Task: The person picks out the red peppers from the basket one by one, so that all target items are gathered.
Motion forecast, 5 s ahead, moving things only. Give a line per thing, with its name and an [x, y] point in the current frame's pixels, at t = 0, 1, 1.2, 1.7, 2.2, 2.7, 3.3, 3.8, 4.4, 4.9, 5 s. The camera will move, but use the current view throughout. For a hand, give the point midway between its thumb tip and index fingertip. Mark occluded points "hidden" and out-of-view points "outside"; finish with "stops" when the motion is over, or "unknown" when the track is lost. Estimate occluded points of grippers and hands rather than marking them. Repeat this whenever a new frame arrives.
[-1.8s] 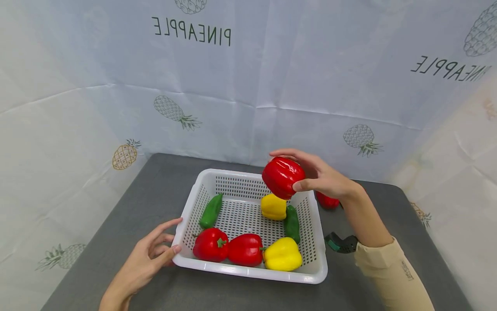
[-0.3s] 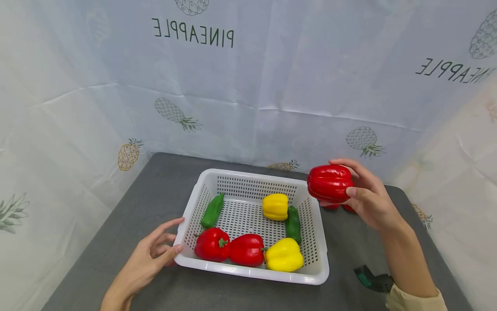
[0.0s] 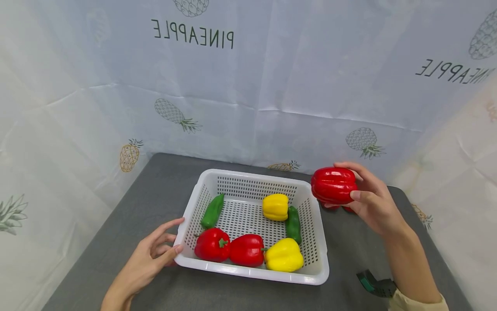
red bell pepper: [334, 186] [353, 187] [357, 188] [358, 190] [362, 193] [367, 194] [377, 195] [383, 196] [382, 200] [378, 200] [377, 200]
right hand: [345, 182] [359, 184] [362, 183] [367, 184] [360, 191] [362, 192] [374, 195] [382, 196] [380, 197] [375, 198] [374, 198]

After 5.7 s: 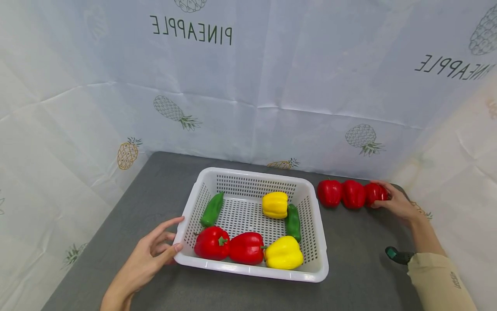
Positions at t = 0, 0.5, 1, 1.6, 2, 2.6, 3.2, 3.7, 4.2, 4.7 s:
right hand: [371, 192] [372, 189] [380, 179] [366, 169] [348, 168] [307, 177] [259, 202] [236, 223] [238, 237] [243, 245]

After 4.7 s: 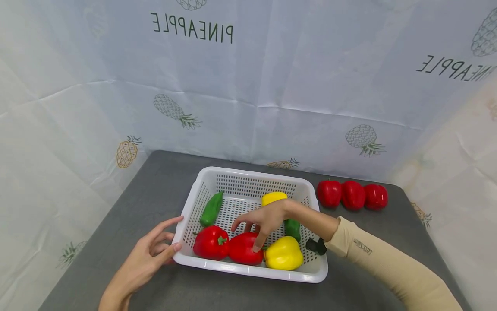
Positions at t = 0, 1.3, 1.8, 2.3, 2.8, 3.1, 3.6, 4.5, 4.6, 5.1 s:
red bell pepper: [246, 249] [265, 229] [278, 217] [290, 213] [295, 208] [295, 208] [303, 208] [310, 207] [311, 208] [333, 203]
right hand: [242, 245] [263, 228] [279, 216] [295, 211] [301, 200] [302, 197] [310, 195] [308, 211] [310, 211] [332, 206]

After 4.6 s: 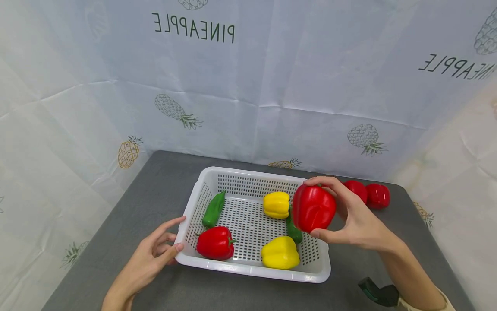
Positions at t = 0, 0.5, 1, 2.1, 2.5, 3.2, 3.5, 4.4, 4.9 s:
red bell pepper: [314, 207] [336, 202] [350, 205] [341, 221] stops
right hand: [312, 211] [334, 206] [347, 208] [338, 222] [342, 222] [341, 220] [342, 218] [335, 198] [303, 191]

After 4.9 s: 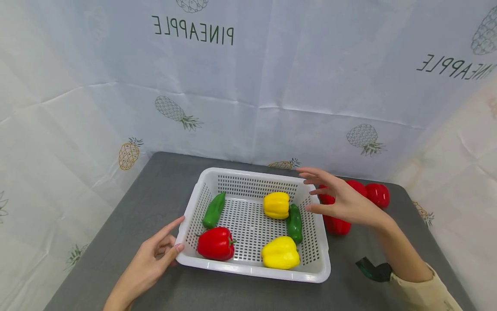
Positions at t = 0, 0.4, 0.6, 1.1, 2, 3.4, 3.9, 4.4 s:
red bell pepper: [216, 244] [216, 244] [216, 244] [216, 244] [212, 245] [231, 232] [246, 221] [273, 208]
right hand: [303, 191] [273, 188] [258, 191] [222, 210] [207, 247] [226, 238] [243, 224] [271, 211]

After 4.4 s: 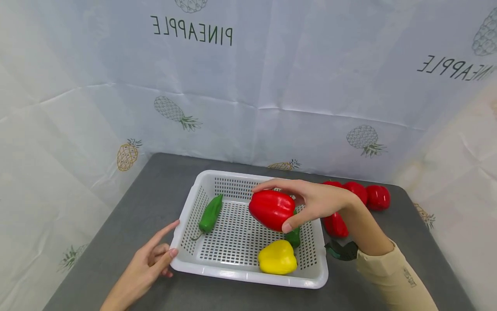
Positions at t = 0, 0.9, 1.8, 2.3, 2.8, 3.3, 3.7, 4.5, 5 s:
red bell pepper: [272, 210] [303, 205] [317, 206] [317, 208] [319, 205] [325, 205] [333, 204] [339, 205] [354, 207]
right hand: [269, 213] [306, 208] [323, 209] [328, 209] [332, 202] [335, 198] [336, 200] [340, 208] [357, 211]

